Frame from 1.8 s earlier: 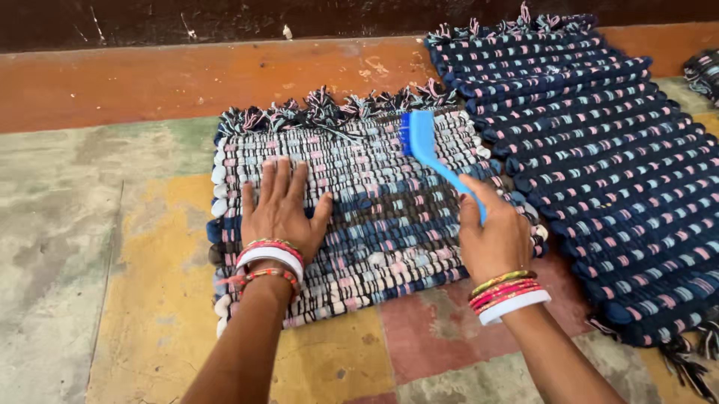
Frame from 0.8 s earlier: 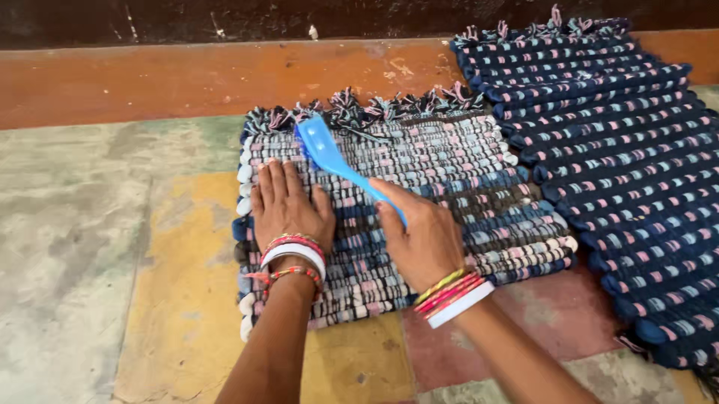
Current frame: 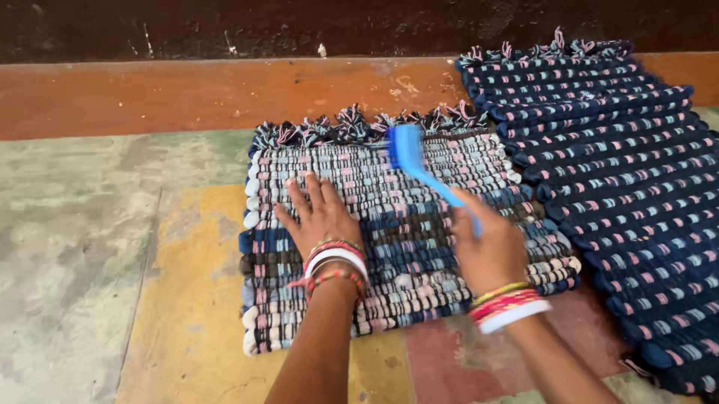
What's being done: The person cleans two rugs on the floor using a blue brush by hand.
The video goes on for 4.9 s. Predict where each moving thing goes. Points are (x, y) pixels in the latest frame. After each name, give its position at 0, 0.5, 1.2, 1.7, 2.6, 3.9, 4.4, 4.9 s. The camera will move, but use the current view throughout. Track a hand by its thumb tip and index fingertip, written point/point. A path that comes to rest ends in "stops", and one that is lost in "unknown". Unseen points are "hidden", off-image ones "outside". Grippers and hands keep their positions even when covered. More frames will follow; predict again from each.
blue scrub brush: (422, 174) (430, 163) (426, 165) (451, 169) (441, 159) (429, 173) (448, 168) (503, 163)
left hand: (340, 207)/(320, 179) (405, 201)/(379, 173) (392, 212)/(395, 188) (401, 200)/(373, 157) (399, 202)/(368, 167) (440, 228)/(400, 174) (431, 209)/(389, 158) (414, 200)/(359, 157)
right hand: (461, 212)/(456, 191) (463, 202)/(460, 178) (459, 204)/(454, 177) (480, 218)/(478, 192) (475, 199)/(471, 177) (460, 214)/(457, 187) (484, 210)/(485, 181) (532, 201)/(532, 178)

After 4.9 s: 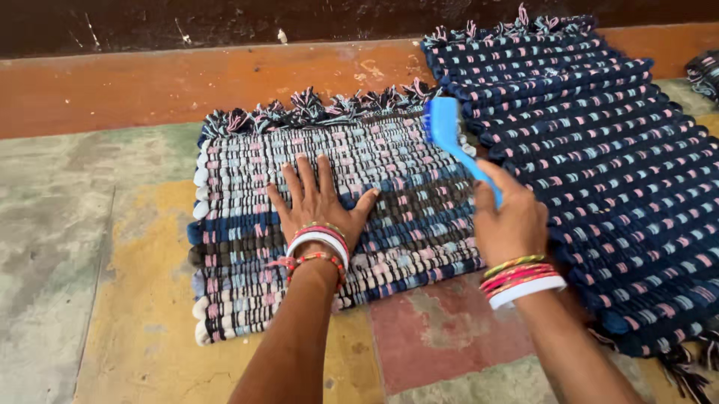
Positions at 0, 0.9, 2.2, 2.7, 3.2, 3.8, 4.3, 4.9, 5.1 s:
blue scrub brush: (457, 151) (398, 186) (404, 195) (469, 174) (486, 179) (478, 188) (417, 206) (419, 217) (464, 205)
left hand: (375, 192)/(319, 152) (362, 199)/(327, 163) (361, 200)/(327, 162) (360, 198)/(327, 162) (357, 200)/(320, 167) (359, 197)/(337, 163) (356, 200)/(340, 165) stops
right hand: (485, 186)/(485, 164) (445, 222)/(440, 194) (457, 234)/(450, 208) (508, 210)/(507, 188) (523, 216)/(518, 194) (513, 221)/(505, 196) (463, 241)/(454, 215) (472, 253)/(466, 223) (501, 241)/(493, 216)

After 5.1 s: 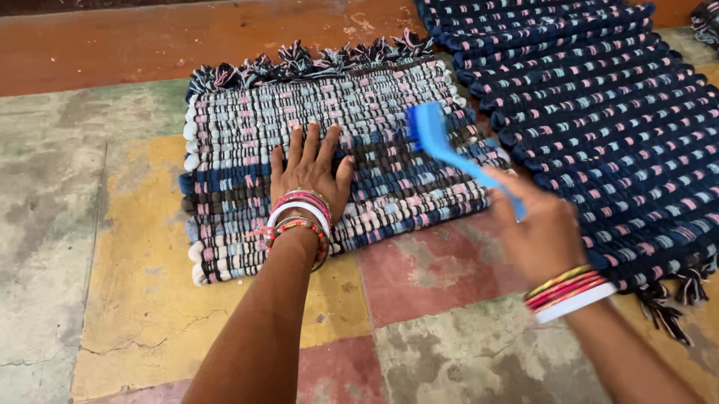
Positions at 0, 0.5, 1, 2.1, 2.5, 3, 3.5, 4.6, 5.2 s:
blue scrub brush: (454, 158) (418, 180) (463, 158) (482, 151) (392, 167) (422, 144) (466, 138) (371, 144) (371, 144)
left hand: (348, 159)/(332, 126) (357, 162)/(333, 125) (358, 161)/(334, 124) (344, 158)/(304, 126) (340, 158)/(302, 121) (314, 160)/(280, 123) (313, 159)/(280, 125) (285, 155)/(252, 126) (286, 155)/(254, 124)
right hand: (489, 194)/(483, 170) (462, 221)/(452, 193) (515, 201)/(511, 174) (516, 191)/(512, 168) (433, 204)/(427, 177) (460, 185)/(460, 157) (496, 172)/(496, 150) (404, 181)/(402, 157) (406, 181)/(403, 157)

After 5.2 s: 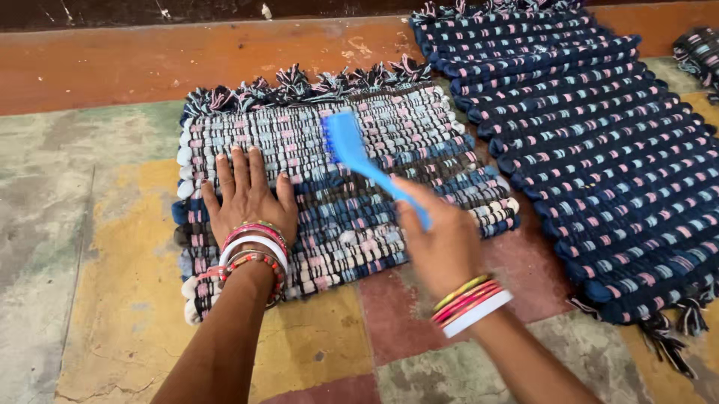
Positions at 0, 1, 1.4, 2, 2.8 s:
blue scrub brush: (367, 168) (432, 147) (399, 151) (370, 152) (407, 126)
left hand: (280, 178)/(249, 146) (319, 168)/(310, 140) (335, 166)/(308, 139) (340, 165)/(309, 138) (346, 165)/(305, 135)
right hand: (403, 206)/(399, 182) (456, 181)/(456, 160) (430, 187)/(427, 166) (405, 187)/(402, 163) (437, 160)/(434, 137)

